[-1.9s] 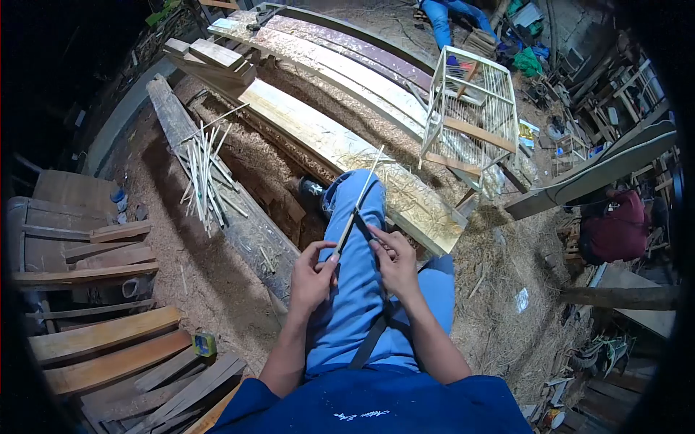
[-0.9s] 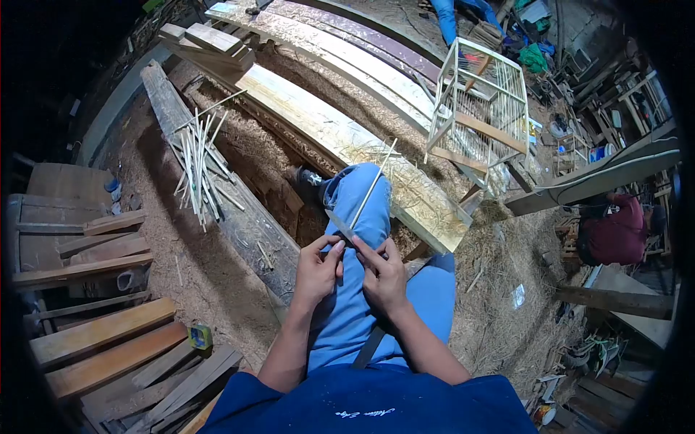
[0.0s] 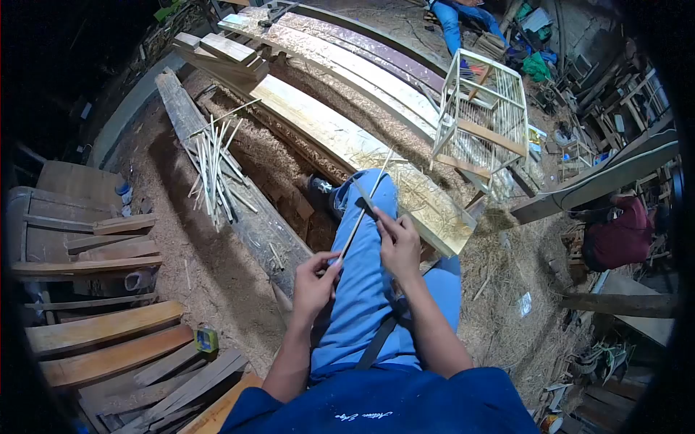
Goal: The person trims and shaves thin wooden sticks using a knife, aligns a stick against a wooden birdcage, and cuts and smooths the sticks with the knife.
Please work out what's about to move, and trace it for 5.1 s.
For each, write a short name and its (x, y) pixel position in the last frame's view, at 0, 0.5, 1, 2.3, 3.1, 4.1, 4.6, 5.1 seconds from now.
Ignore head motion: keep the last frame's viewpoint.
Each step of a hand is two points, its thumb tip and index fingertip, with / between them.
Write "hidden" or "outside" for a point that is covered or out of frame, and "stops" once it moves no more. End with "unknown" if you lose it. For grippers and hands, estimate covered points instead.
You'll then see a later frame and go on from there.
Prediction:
thin wooden stick: (364, 210) (377, 188) (373, 199) (379, 186) (352, 244) (351, 243) (362, 217) (380, 195)
knife with dark handle: (370, 208) (366, 228) (361, 222) (364, 219) (386, 191) (365, 219) (366, 217) (373, 215)
left hand: (341, 263)/(341, 255) (354, 231)/(354, 229) (349, 247)/(349, 236) (357, 231)/(354, 223) (324, 301)/(322, 290) (322, 300)/(326, 294) (339, 268)/(340, 256) (355, 240)/(360, 233)
right hand: (381, 226)/(378, 210) (375, 244)/(371, 227) (372, 244)/(366, 224) (377, 238)/(373, 222) (393, 204)/(391, 189) (375, 236)/(371, 220) (380, 228)/(377, 215) (382, 228)/(380, 214)

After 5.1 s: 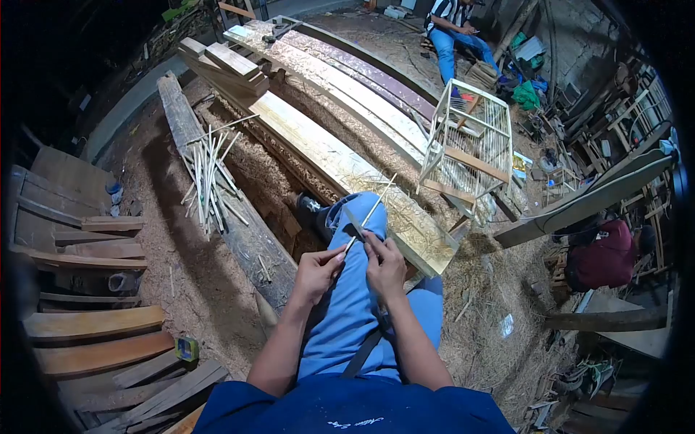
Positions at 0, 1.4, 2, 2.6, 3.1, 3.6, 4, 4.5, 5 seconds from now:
thin wooden stick: (369, 215) (367, 213) (336, 260) (366, 210) (367, 209) (347, 244) (344, 261) (354, 249) (351, 247)
knife with dark handle: (362, 233) (349, 245) (353, 234) (359, 232) (353, 241) (360, 229) (381, 216) (368, 249) (354, 252)
left hand: (344, 256)/(348, 249) (338, 254)/(344, 250) (306, 308)/(311, 298) (343, 247)/(348, 241) (342, 250)/(346, 243) (318, 292)/(322, 283) (313, 310)/(318, 300) (321, 298)/(325, 289) (320, 301)/(324, 293)
right hand: (369, 246)/(368, 232) (360, 260)/(357, 245) (363, 250)/(360, 235) (369, 244)/(366, 231) (362, 257)/(360, 241) (368, 244)/(366, 230) (384, 228)/(385, 216) (373, 262)/(373, 247) (364, 268)/(363, 252)

